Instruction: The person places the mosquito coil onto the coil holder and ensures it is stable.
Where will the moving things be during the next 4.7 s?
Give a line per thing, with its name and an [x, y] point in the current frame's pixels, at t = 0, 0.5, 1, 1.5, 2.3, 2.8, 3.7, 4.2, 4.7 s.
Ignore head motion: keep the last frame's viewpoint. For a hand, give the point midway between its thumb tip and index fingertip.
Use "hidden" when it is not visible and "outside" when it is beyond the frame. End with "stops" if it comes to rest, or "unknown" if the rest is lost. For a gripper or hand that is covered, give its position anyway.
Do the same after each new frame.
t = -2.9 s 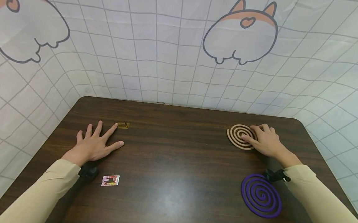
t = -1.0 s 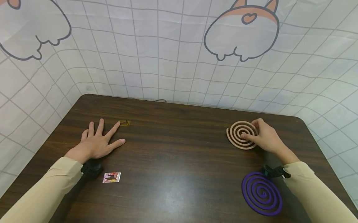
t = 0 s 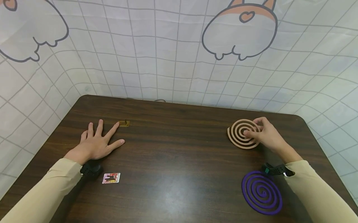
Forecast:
tan spiral mosquito coil: [244, 133] [244, 134] [244, 134] [245, 134] [245, 134] [243, 132] [236, 129] [231, 128] [223, 127]
right hand: [244, 126] [243, 127] [243, 127] [243, 128] [244, 127] [243, 126] [237, 123] [231, 122] [225, 121]

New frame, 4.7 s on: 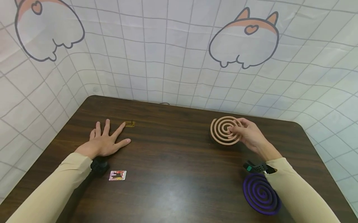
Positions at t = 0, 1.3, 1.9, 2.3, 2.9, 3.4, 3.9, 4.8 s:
tan spiral mosquito coil: [226, 130] [207, 128] [200, 127] [195, 127] [186, 126] [182, 126] [177, 125] [171, 123]
right hand: [227, 124] [208, 122] [202, 122] [197, 121] [189, 120] [184, 120] [180, 120] [173, 118]

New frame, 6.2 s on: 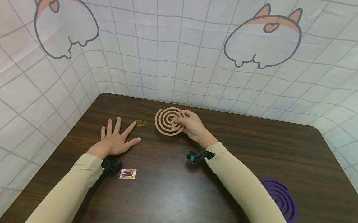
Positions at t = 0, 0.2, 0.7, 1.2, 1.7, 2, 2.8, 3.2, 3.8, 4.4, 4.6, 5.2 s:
tan spiral mosquito coil: [170, 121] [169, 121] [163, 120] [158, 120] [155, 122] [155, 122] [149, 120] [148, 119] [144, 119] [142, 118] stops
right hand: [174, 116] [173, 116] [168, 116] [164, 116] [160, 118] [160, 117] [155, 116] [153, 115] [150, 115] [148, 115] stops

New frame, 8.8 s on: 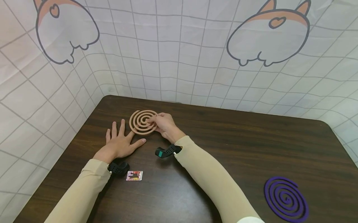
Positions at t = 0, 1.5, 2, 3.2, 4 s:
right hand: [150, 118] [151, 118] [153, 112] [160, 115] [169, 115]

